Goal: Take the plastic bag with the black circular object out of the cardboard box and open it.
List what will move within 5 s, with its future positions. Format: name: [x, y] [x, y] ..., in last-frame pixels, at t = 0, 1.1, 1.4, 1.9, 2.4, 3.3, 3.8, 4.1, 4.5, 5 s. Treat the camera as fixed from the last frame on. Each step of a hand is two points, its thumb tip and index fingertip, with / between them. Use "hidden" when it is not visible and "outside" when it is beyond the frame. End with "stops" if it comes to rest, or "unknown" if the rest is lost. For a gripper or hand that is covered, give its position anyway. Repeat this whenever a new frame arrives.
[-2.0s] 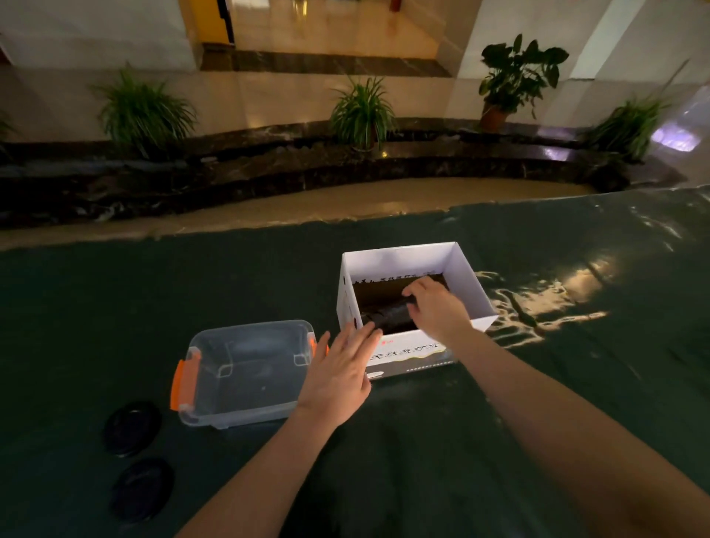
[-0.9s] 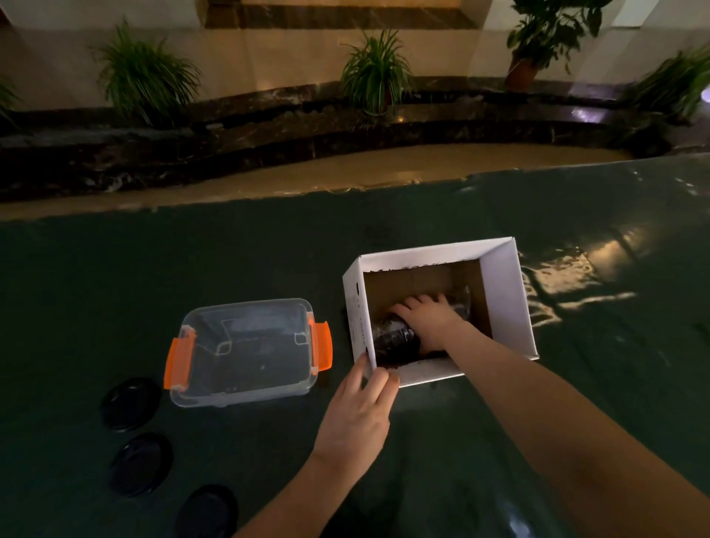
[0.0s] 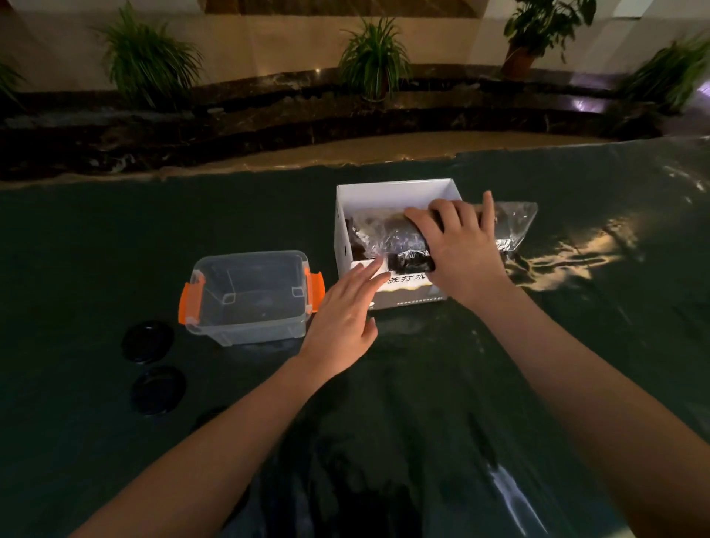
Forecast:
clear plastic bag: [435, 235] [414, 370] [414, 358] [458, 406] [466, 479] [442, 438] [457, 453] [452, 453] [454, 450] [459, 438]
stack of black round lids: hidden [450, 387] [452, 383] [462, 385] [469, 410] [466, 377] stops
stack of black round lids: hidden [422, 392] [425, 390] [435, 394] [441, 416] [438, 380] [438, 389] stops
stack of black round lids: hidden [391, 400] [395, 398] [402, 408] [410, 418] hidden hidden [406, 389] stops
left hand: [371, 316]/[386, 273] [376, 402]/[377, 384] [383, 408]/[378, 383] [359, 433]/[397, 417] [386, 425]/[405, 429] [400, 400]/[406, 345] [398, 435]/[415, 386] [428, 515]/[425, 479] [427, 495]/[423, 477] [435, 482]/[431, 483]
right hand: [430, 265]/[417, 210] [439, 338]/[455, 339] [442, 340]/[443, 324] [516, 432]/[528, 433] [514, 508]/[514, 508] [497, 477]/[476, 465] outside outside/[440, 523] outside/[434, 497] [444, 406]/[459, 377]

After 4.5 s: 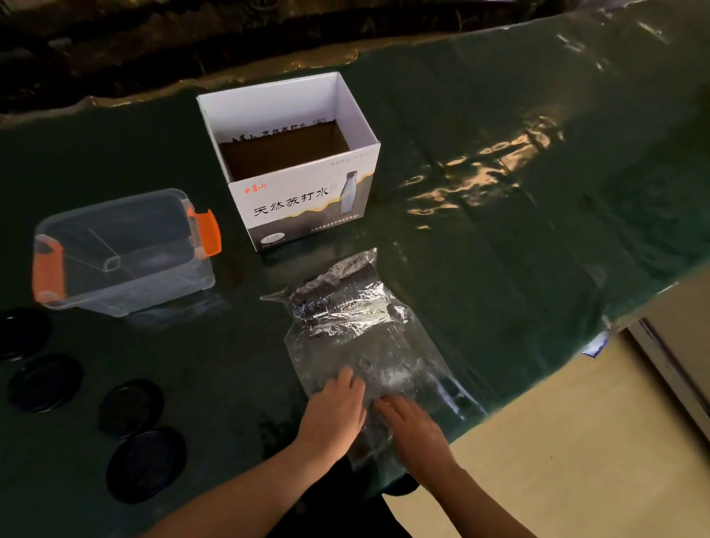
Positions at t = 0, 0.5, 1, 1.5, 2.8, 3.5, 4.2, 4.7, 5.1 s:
clear plastic bag: [372, 355] [362, 342] [363, 342] [353, 328] [349, 327] [352, 325] [352, 323] [354, 327] [363, 332]
stack of black round lids: [367, 289] [367, 289] [364, 269] [359, 254] [357, 257] [353, 247] [366, 266] [367, 276] [382, 316]
stack of black round lids: [338, 302] [338, 302] [336, 272] [334, 267] [329, 269] [330, 269] [331, 270] [331, 274] [331, 279]
stack of black round lids: [311, 312] [311, 312] [309, 278] hidden hidden hidden hidden hidden hidden
left hand: [361, 403]/[357, 389] [358, 389]/[356, 392] [344, 305]/[350, 275] [329, 289]/[332, 251] [327, 291]/[336, 256] [325, 292]/[339, 263] [323, 291]/[338, 261] [326, 298]/[343, 266] [329, 309]/[344, 273]
right hand: [394, 443]/[373, 403] [369, 319]/[380, 288] [362, 285]/[376, 277] [359, 278]/[371, 257] [350, 281]/[366, 257] [342, 277]/[356, 245] [357, 291]/[374, 270] [342, 306]/[379, 273] [360, 345]/[389, 315]

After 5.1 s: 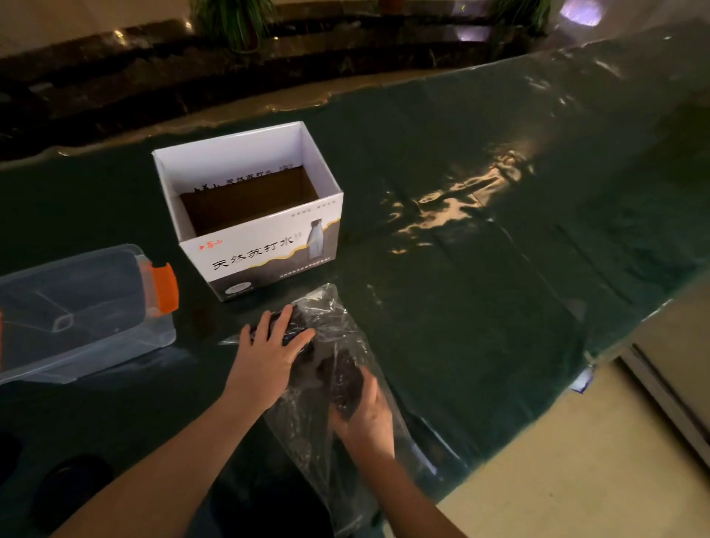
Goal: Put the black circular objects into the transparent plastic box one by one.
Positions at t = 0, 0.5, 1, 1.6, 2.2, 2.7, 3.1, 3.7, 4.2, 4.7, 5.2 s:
transparent box with orange latches: [75, 315] [75, 315] [75, 315] [75, 315] [75, 315] [96, 354] [138, 393] [135, 402] stops
stack of black round lids: [343, 380] [362, 455] [364, 466] [231, 376] [73, 310] [85, 342] [146, 399] [116, 433] [117, 431] [94, 433] [115, 431]
left hand: [295, 364]/[310, 324] [293, 364]/[313, 327] [280, 366]/[294, 332] [222, 398]/[230, 356] [6, 395]/[15, 354] [67, 444]/[63, 430] [100, 483]/[107, 478] [106, 493]/[74, 433] [132, 474]/[115, 422] [180, 449]/[135, 401] [340, 473]/[339, 442]
right hand: [328, 404]/[359, 367] [358, 494]/[369, 434] [378, 510]/[363, 436] [223, 415]/[220, 325] [47, 338]/[33, 267] [56, 362]/[62, 311] [109, 422]/[131, 372] [108, 412]/[120, 403] [117, 427]/[118, 428] [193, 405]/[179, 399] [351, 423]/[337, 420]

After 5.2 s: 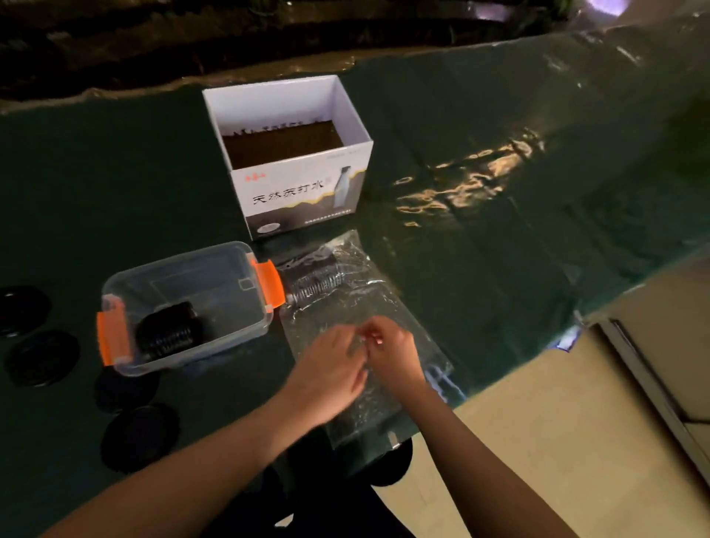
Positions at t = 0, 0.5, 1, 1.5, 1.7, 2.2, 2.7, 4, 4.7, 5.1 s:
stack of black round lids: [324, 273] [324, 273] [324, 273] [324, 273] [324, 273] [321, 262] stops
stack of black round lids: [296, 284] [296, 284] [296, 284] [296, 284] [296, 284] [294, 264] [294, 265] [291, 262] stops
left hand: [363, 370]/[362, 349] [369, 401]/[367, 388] [353, 397]/[365, 373] [367, 350]/[351, 334] [331, 309]/[324, 291] [305, 288]/[306, 259] [298, 285]/[303, 260] [295, 285]/[301, 261] [298, 276]/[305, 250] [297, 281]/[303, 255]
right hand: [371, 337]/[360, 334] [419, 400]/[401, 393] [390, 384]/[370, 339] [350, 314]/[334, 287] [323, 294]/[334, 265] [315, 275]/[330, 256] [317, 275]/[333, 251] [305, 275]/[319, 249] [319, 276]/[317, 246] [303, 278]/[325, 239]

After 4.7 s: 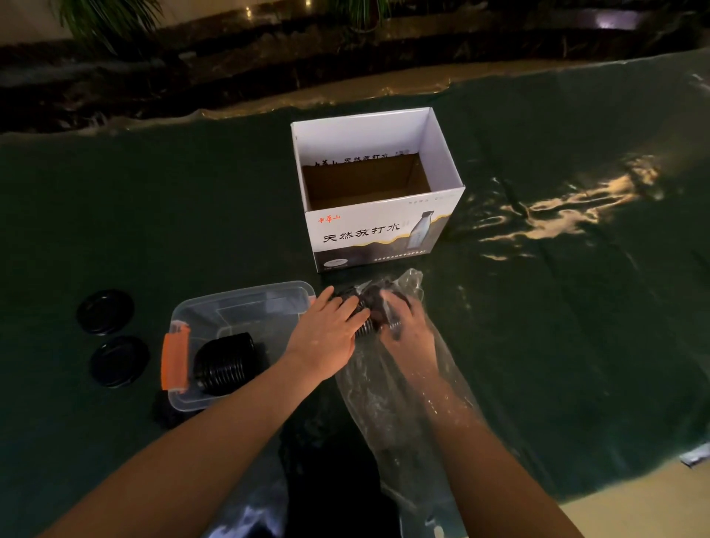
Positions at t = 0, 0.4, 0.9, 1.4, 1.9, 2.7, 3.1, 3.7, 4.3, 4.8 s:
clear plastic bag: [405, 383] [405, 387] [406, 392] [401, 387] [407, 396] [405, 421] [382, 400] stops
stack of black round lids: [388, 310] [385, 309] [389, 308] [386, 305] [400, 357] outside [339, 407] [275, 341] [259, 349] [276, 356]
left hand: [360, 329]/[372, 300] [357, 334]/[368, 304] [357, 334]/[370, 303] [357, 335]/[367, 308] [358, 338]/[369, 306] [351, 342]/[358, 312] [276, 369]/[276, 342] [239, 414]/[241, 417] [249, 380]/[232, 323] [242, 355]/[243, 326]
right hand: [382, 328]/[384, 295] [364, 328]/[395, 288] [383, 329]/[382, 294] [376, 329]/[380, 293] [389, 376]/[395, 339] outside/[450, 516] [335, 442]/[342, 382] [267, 361]/[266, 316] [250, 366]/[255, 321] [264, 340]/[276, 325]

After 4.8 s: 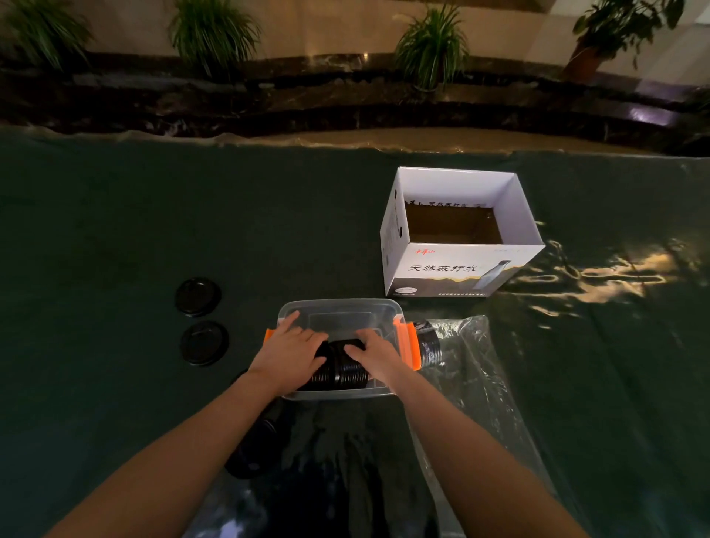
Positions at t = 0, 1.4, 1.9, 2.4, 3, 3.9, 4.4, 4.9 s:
clear plastic bag: [475, 402] [475, 402] [490, 444] [472, 417] [473, 410] [477, 414] [476, 434] [476, 434]
stack of black round lids: [318, 366] [308, 362] stops
stack of black round lids: [427, 344] [427, 344] [427, 344] [427, 344] [427, 344] [431, 340] [465, 431] outside
left hand: [332, 356]/[330, 330] [365, 376]/[357, 345] [358, 375]/[356, 349] [357, 371]/[354, 348] [358, 371]/[357, 344] [357, 370]/[359, 340] [353, 373]/[358, 349] [355, 370]/[358, 353]
right hand: [346, 347]/[353, 336] [494, 382]/[483, 365] outside [458, 450]/[463, 412] [460, 424]/[460, 393] [418, 353]/[437, 342] [450, 452]/[473, 438] outside

